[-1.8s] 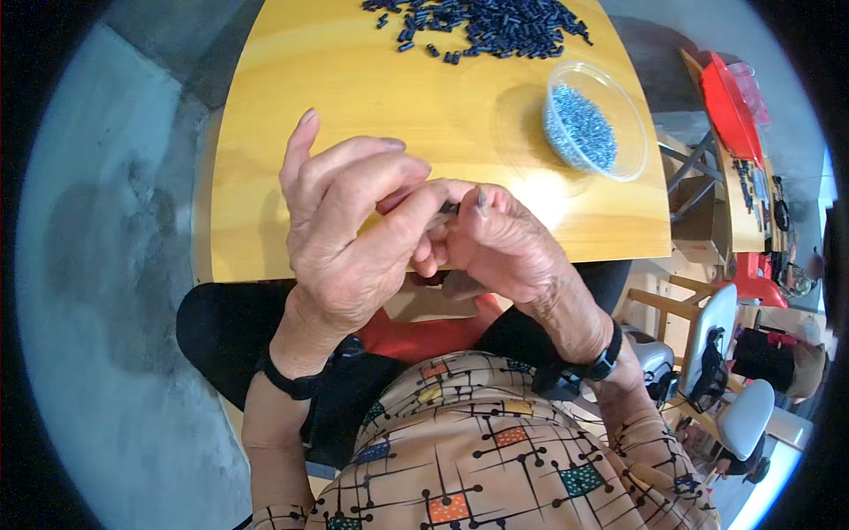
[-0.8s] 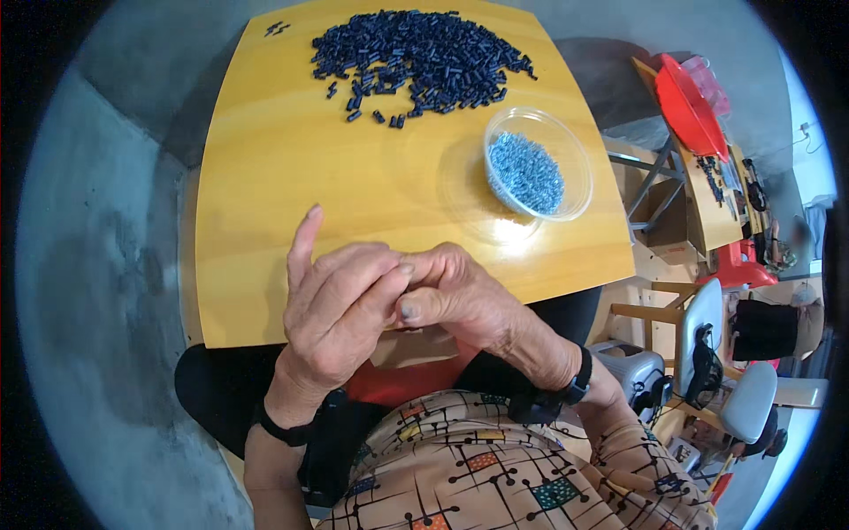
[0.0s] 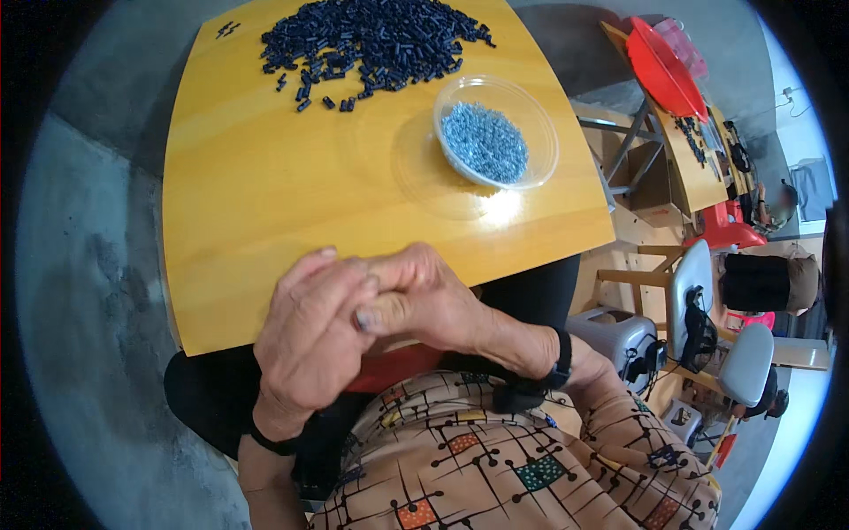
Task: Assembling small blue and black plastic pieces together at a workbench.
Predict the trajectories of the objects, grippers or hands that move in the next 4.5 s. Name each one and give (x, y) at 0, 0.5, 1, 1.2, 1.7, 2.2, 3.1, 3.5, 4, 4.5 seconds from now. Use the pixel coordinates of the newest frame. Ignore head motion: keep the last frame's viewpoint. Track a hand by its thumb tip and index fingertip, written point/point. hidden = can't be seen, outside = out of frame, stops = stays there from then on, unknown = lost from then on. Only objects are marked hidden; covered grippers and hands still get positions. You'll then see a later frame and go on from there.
dark plastic barrel housing: (352, 105) (352, 105) (352, 105) (352, 105) (352, 105) (352, 105) (352, 105) (348, 156) (352, 227) (363, 233)
left hand: (369, 301)/(366, 283) (384, 304)/(382, 287) (403, 306)/(398, 278) (372, 277)/(371, 248) (344, 243)/(340, 222) (336, 246)/(338, 225) (330, 240)/(329, 223) (333, 232)/(326, 211) (337, 234)/(351, 219) (356, 247)/(366, 232)
right hand: (356, 319)/(350, 326) (369, 310)/(364, 330) (458, 283)/(435, 270) (635, 153)/(616, 133) (631, 120)/(630, 111) (515, 171)/(511, 139) (362, 111)/(365, 101) (364, 165)/(360, 146) (364, 240)/(358, 217) (374, 243)/(367, 228)

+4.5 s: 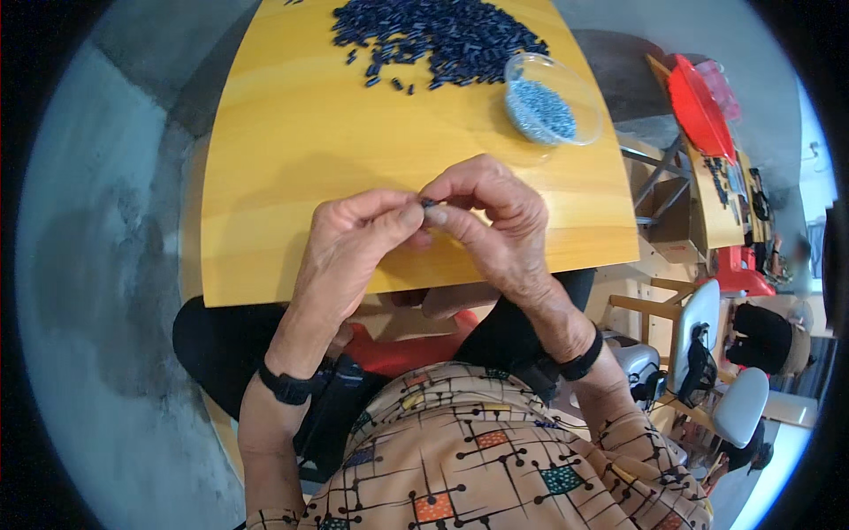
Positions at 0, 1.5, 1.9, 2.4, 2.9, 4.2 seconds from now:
dark plastic barrel housing: (428, 203) (440, 214) (444, 213) (431, 199) (427, 191) (407, 193)
small bluish metal spring: hidden hidden hidden (571, 110) (469, 190) (443, 194)
left hand: (420, 214)/(428, 203) (432, 217)/(439, 213) (437, 217)/(441, 211) (423, 205)/(431, 197) (416, 197)/(420, 184) (396, 199)/(402, 188)
right hand: (436, 214)/(434, 198) (549, 116)/(548, 110) (550, 127)/(544, 119) (578, 105)/(568, 109) (478, 183)/(463, 182) (452, 189)/(433, 188)

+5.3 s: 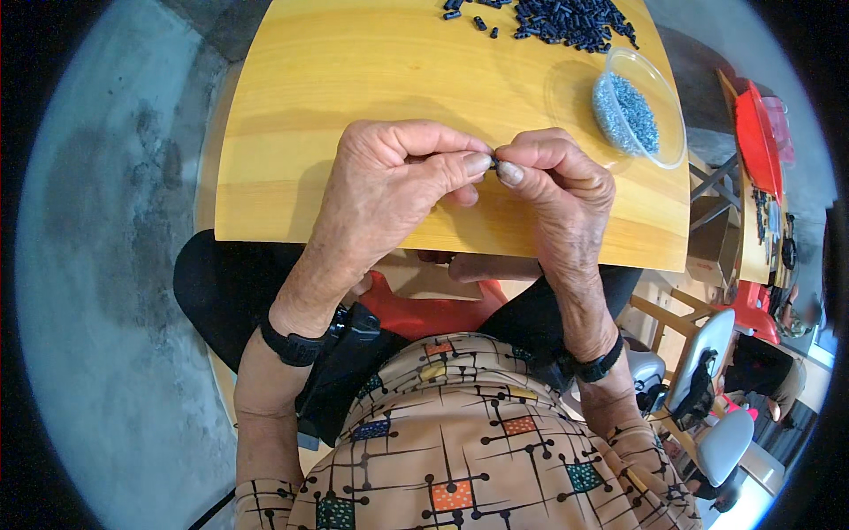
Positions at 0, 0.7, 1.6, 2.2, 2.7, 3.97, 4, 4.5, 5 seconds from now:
dark plastic barrel housing: (491, 162) (495, 162) (494, 164) (492, 171) (487, 166) (433, 110) (433, 112) (464, 144) (473, 155)
dark plastic plunger: (494, 33) (494, 33) (494, 33) (494, 33) (494, 33) (510, 42) (511, 45) (488, 147) (490, 158)
left hand: (480, 161)/(484, 154) (483, 159)/(487, 158) (485, 156)/(494, 149) (481, 164)/(489, 157) (478, 161)/(489, 157) (416, 112)/(433, 108) (416, 110)/(434, 107) (449, 137)/(456, 134) (457, 149)/(461, 144)
right hand: (498, 173)/(506, 159) (510, 161)/(500, 147) (524, 164)/(494, 136) (506, 172)/(487, 145) (492, 167)/(480, 146) (516, 42)/(514, 41) (525, 45)/(520, 44) (509, 144)/(494, 135) (505, 158)/(494, 147)

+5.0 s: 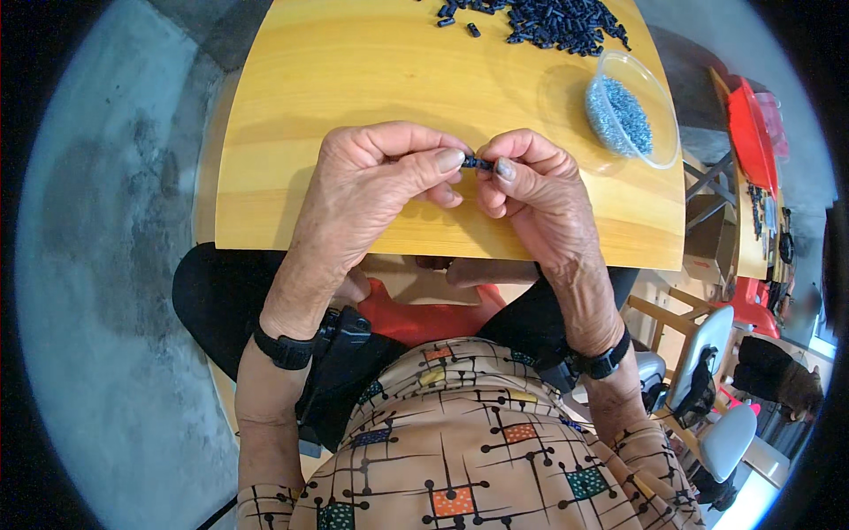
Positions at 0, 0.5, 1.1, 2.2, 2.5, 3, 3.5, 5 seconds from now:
dark plastic barrel housing: (470, 162) (467, 167) (472, 166) (492, 156) (507, 170) (503, 171) (505, 152) (523, 203)
dark plastic plunger: (486, 164) (478, 171) (482, 169) (511, 170) (520, 179) (515, 179) (523, 159) (549, 208)
left hand: (454, 156)/(457, 152) (455, 161)/(458, 156) (462, 156)/(468, 154) (476, 141)/(473, 111) (493, 151)/(502, 176) (498, 162)/(506, 181) (488, 140)/(502, 174) (522, 198)/(531, 200)
right hand: (501, 165)/(489, 154) (487, 169)/(482, 162) (485, 163)/(475, 143) (516, 188)/(476, 140) (514, 197)/(484, 141) (516, 193)/(474, 135) (538, 167)/(474, 132) (493, 284)/(471, 167)

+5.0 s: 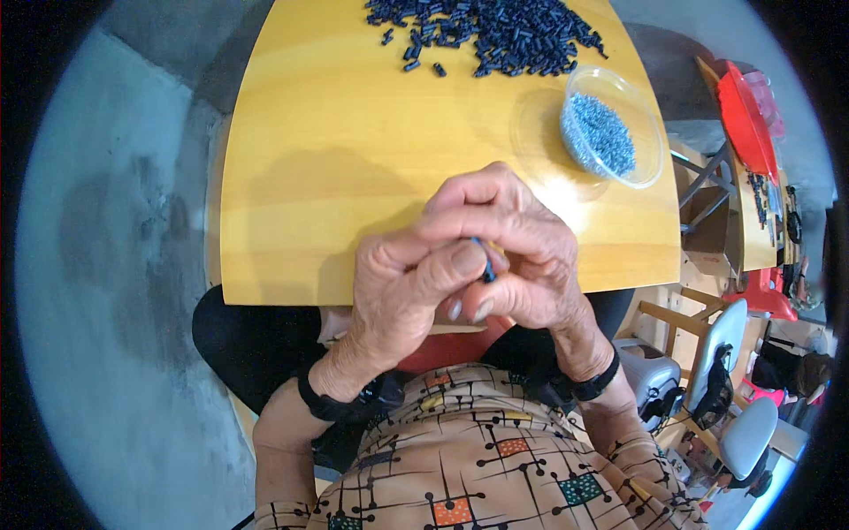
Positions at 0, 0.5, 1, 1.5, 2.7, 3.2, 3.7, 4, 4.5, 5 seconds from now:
dark plastic barrel housing: (483, 258) (493, 300) (476, 242) (491, 241) hidden hidden hidden hidden hidden hidden
dark plastic plunger: (491, 276) (504, 320) (485, 251) hidden hidden hidden hidden hidden hidden hidden
dark plastic barrel housing: (483, 72) (483, 72) (483, 72) (483, 72) (483, 72) (483, 72) (482, 72) (484, 73) (473, 114) (473, 208)
left hand: (478, 257)/(495, 251) (484, 312)/(501, 310) (454, 249)/(480, 258) (477, 243)/(496, 262) (425, 173)/(451, 177) (412, 174)/(439, 178) (422, 174)/(446, 178) unknown
right hand: (458, 336)/(433, 228) (476, 377)/(442, 305) (475, 263)/(447, 263) (490, 262)/(467, 267) (496, 130)/(491, 102) (511, 102)/(507, 81) (495, 78)/(490, 61) (495, 80)/(489, 62) (483, 118)/(480, 106) (492, 220)/(476, 179)

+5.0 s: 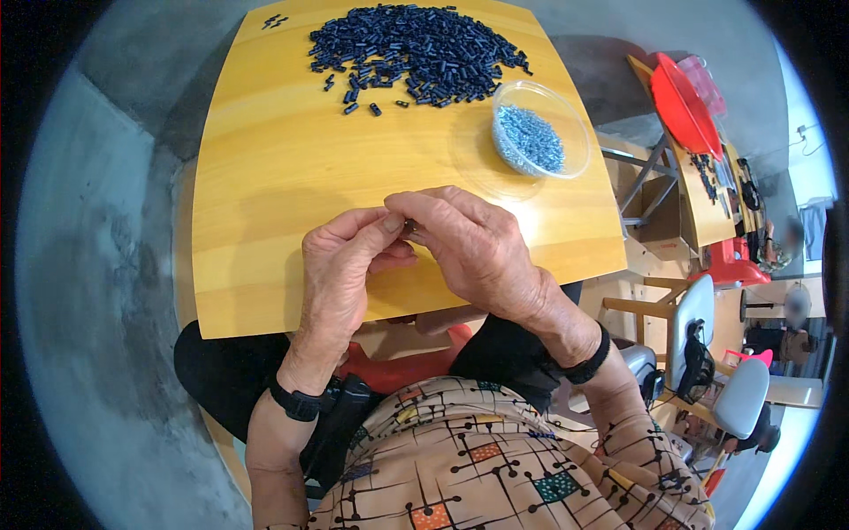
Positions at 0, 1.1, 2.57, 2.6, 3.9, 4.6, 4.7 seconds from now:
small bluish metal spring: hidden hidden (496, 204) (490, 213) (432, 226) (418, 234) (418, 236)
left hand: (392, 218)/(403, 212) (418, 238)/(419, 208) (393, 216)/(409, 197) (392, 217)/(408, 197) (398, 244)/(397, 216) (393, 238)/(395, 227) (393, 240)/(395, 228)
right hand: (426, 237)/(405, 203) (523, 152)/(521, 142) (503, 203)/(501, 191) (493, 217)/(492, 203) (441, 224)/(437, 215) (423, 233)/(421, 221) (423, 237)/(422, 223)

